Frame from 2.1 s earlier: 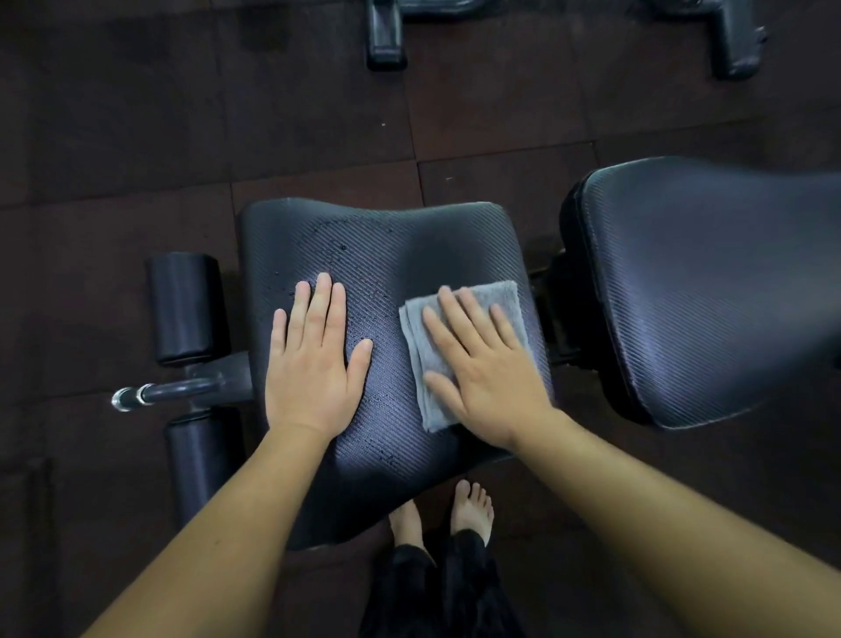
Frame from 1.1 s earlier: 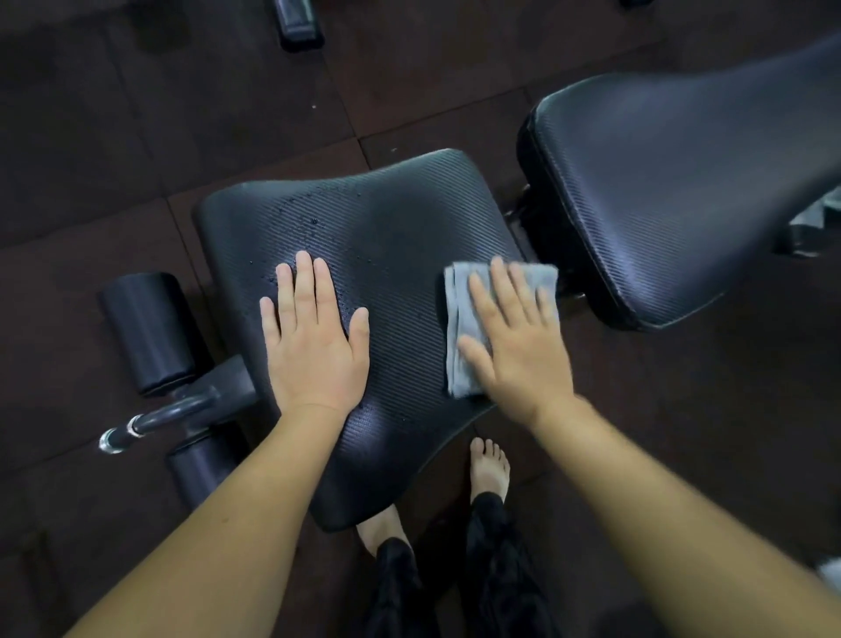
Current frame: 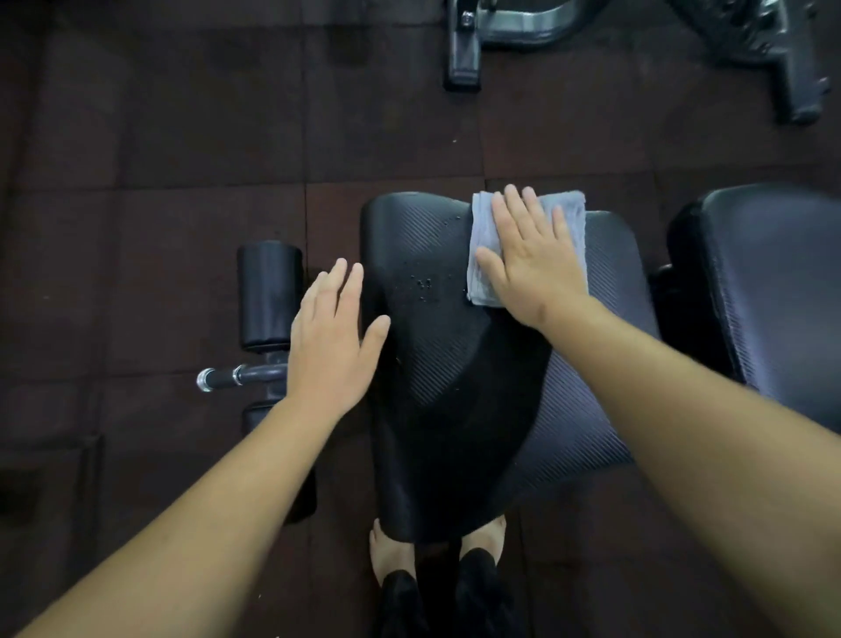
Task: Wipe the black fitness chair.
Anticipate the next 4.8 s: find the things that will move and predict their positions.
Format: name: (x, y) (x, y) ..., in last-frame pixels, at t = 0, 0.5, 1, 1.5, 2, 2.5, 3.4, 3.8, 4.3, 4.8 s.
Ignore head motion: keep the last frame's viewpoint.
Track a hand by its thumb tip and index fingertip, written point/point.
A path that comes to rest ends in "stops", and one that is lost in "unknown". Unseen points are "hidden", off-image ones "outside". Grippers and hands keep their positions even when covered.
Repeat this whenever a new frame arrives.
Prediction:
folded grey cleaning cloth: (527, 249) (474, 231) (452, 250) (418, 234) (403, 278) (412, 372) (415, 453) (425, 486) (436, 479) (465, 470)
left hand: (379, 317)/(351, 269) (367, 351)/(357, 291) (368, 356)/(357, 293) (367, 362)/(355, 294) (368, 383)/(356, 319) (366, 431)/(358, 353) (373, 463)/(362, 386) (375, 482)/(362, 395) (386, 513)/(366, 401) (391, 525)/(368, 403)
right hand: (482, 248)/(503, 200) (427, 230)/(445, 184) (405, 265)/(417, 207) (369, 250)/(383, 192) (362, 310)/(361, 243) (370, 395)/(371, 322) (376, 476)/(374, 403) (384, 504)/(389, 432) (392, 494)/(395, 423) (421, 485)/(427, 412)

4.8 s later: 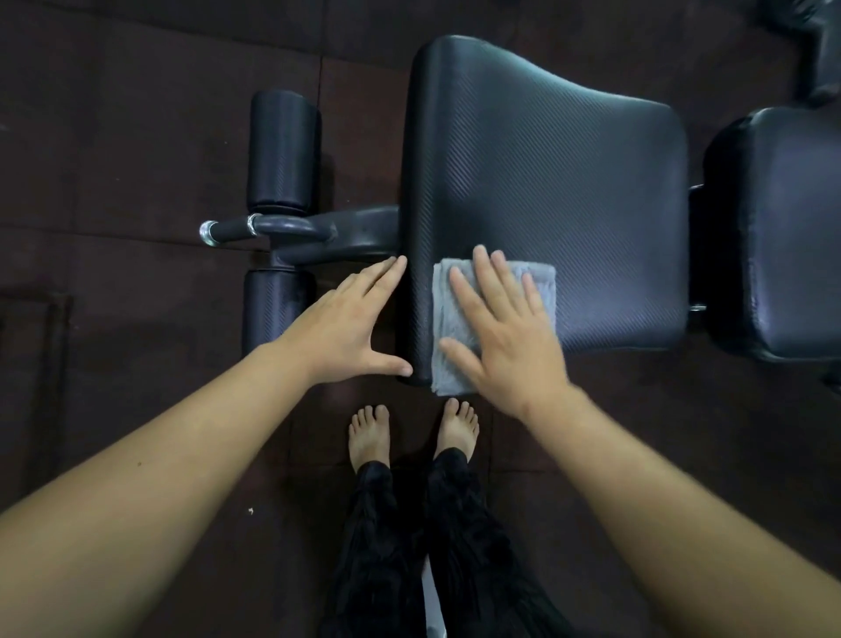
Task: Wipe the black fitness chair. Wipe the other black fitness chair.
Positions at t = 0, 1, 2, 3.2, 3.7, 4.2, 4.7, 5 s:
folded grey cleaning cloth: (494, 325) (491, 276) hidden hidden hidden hidden outside outside
right hand: (448, 335)/(464, 268) (443, 283)/(453, 225) unknown

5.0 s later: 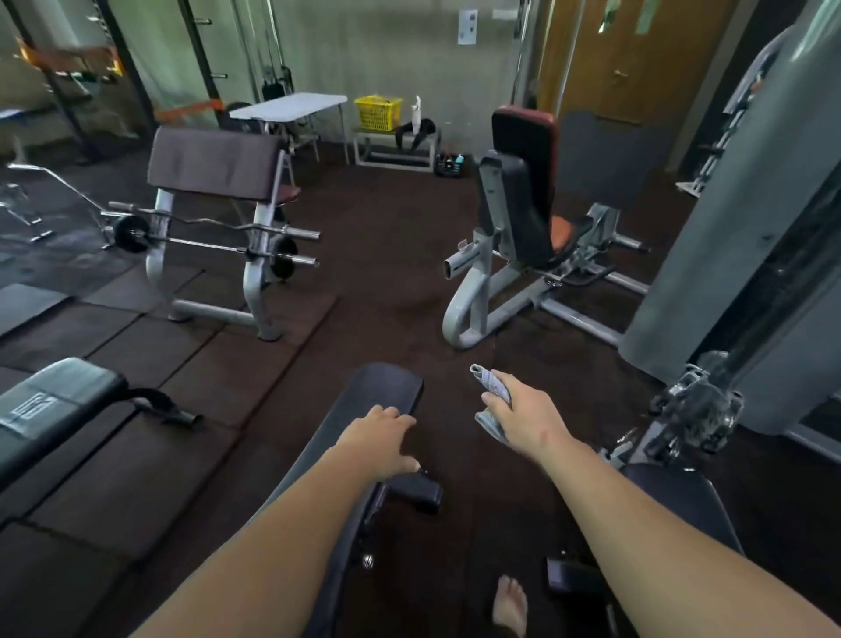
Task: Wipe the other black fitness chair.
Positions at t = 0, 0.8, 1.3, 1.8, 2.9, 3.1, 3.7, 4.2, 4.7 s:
folded grey cleaning cloth: (491, 400) (370, 353) (368, 404) (350, 395) (354, 396) (375, 373) (389, 376) (405, 384) (402, 389)
left hand: (419, 462)/(413, 415) (365, 392)/(344, 386) (356, 426)/(333, 420) stops
right hand: (486, 397)/(490, 376) (368, 354)/(361, 345) (358, 415)/(346, 398) (338, 401)/(328, 389) (342, 400)/(332, 392) (363, 375)/(357, 365) (384, 377)/(377, 362) (394, 391)/(393, 374) (388, 393)/(386, 376)

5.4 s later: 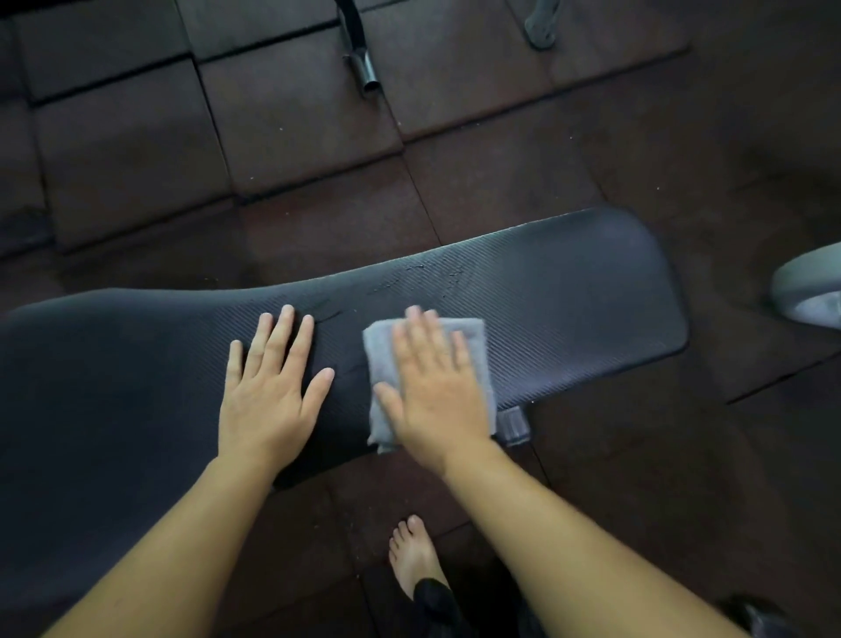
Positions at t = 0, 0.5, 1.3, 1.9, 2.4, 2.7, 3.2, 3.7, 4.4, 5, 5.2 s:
folded grey cleaning cloth: (428, 381) (415, 371) (506, 257) (443, 272) (453, 271) (538, 254) (562, 270) (455, 368) (458, 309) (378, 306) (258, 346)
left hand: (323, 368)/(300, 320) (316, 374)/(294, 325) (317, 375)/(294, 327) (315, 375)/(293, 327) (312, 377)/(290, 329) (312, 375)/(291, 329) (313, 373)/(290, 327) (315, 374)/(291, 327) (289, 386)/(271, 331) (189, 393)/(169, 341) (183, 392)/(166, 341)
right hand: (386, 380)/(406, 321) (373, 367)/(397, 310) (469, 245)/(488, 240) (400, 261)/(424, 260) (406, 266)/(425, 235) (501, 253)/(511, 221) (526, 275)/(530, 232) (412, 369)/(429, 313) (419, 308)/(435, 263) (339, 293)/(374, 255) (207, 352)/(227, 298)

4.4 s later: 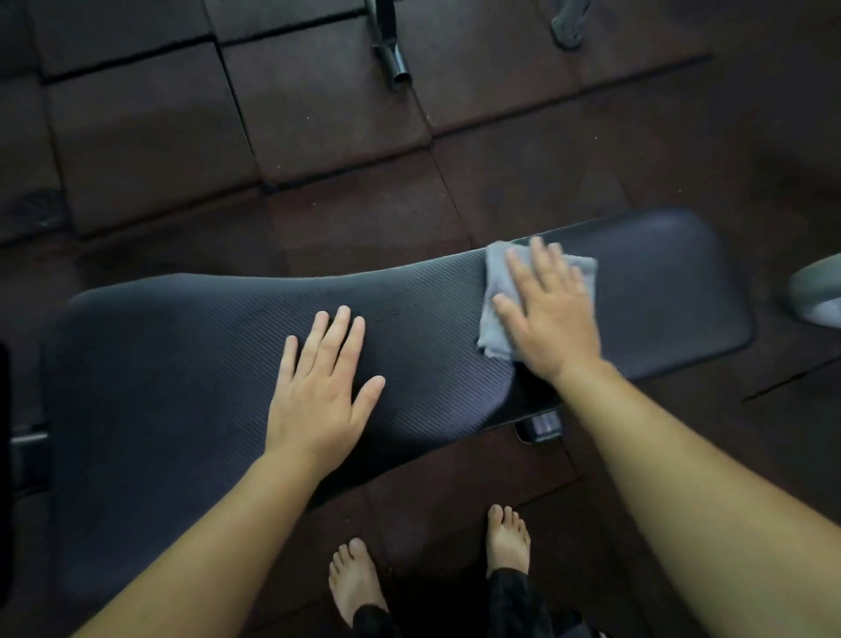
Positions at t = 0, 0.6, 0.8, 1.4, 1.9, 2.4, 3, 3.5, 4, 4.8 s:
folded grey cleaning cloth: (536, 301) (457, 296) (340, 335) (457, 295) (488, 353) (437, 390) (339, 445) (304, 443) (282, 425) (279, 360)
left hand: (373, 375)/(350, 320) (269, 381)/(245, 328) (264, 381)/(243, 328) (265, 380)/(245, 328) (263, 379)/(242, 328) (264, 379)/(245, 328) (247, 389)/(235, 332) (168, 410)/(151, 355) stops
right hand: (499, 299)/(510, 255) (420, 283)/(449, 246) (290, 340)/(305, 285) (412, 291)/(433, 248) (449, 350)/(471, 300) (397, 384)/(425, 334) (294, 454)/(311, 387) (269, 465)/(269, 395) (254, 456)/(244, 386) (233, 376)/(248, 311)

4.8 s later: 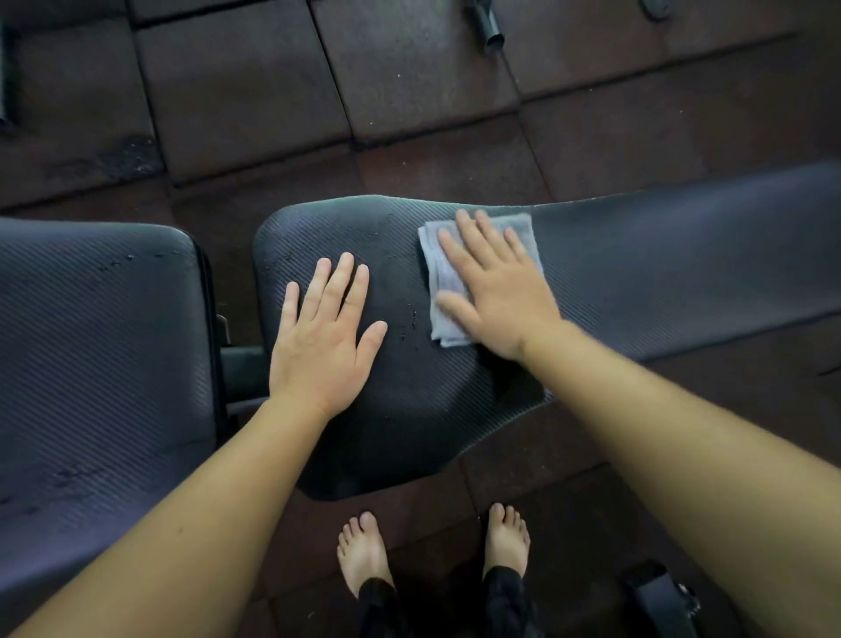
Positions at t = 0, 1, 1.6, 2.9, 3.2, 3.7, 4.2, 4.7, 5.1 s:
folded grey cleaning cloth: (481, 279) (393, 240) (298, 266) (311, 371) (316, 325) (342, 372) (348, 435) (357, 442) (371, 434)
left hand: (377, 320)/(354, 267) (187, 305)/(166, 248) (185, 308)/(165, 250) (187, 317)/(161, 254) (182, 360)/(155, 294) stops
right hand: (440, 291)/(447, 231) (342, 233)/(378, 186) (255, 288)/(257, 232) (269, 397)/(268, 330) (262, 334)/(280, 269) (292, 368)/(331, 311) (300, 429)/(342, 372) (305, 441)/(348, 383) (326, 426)/(379, 374)

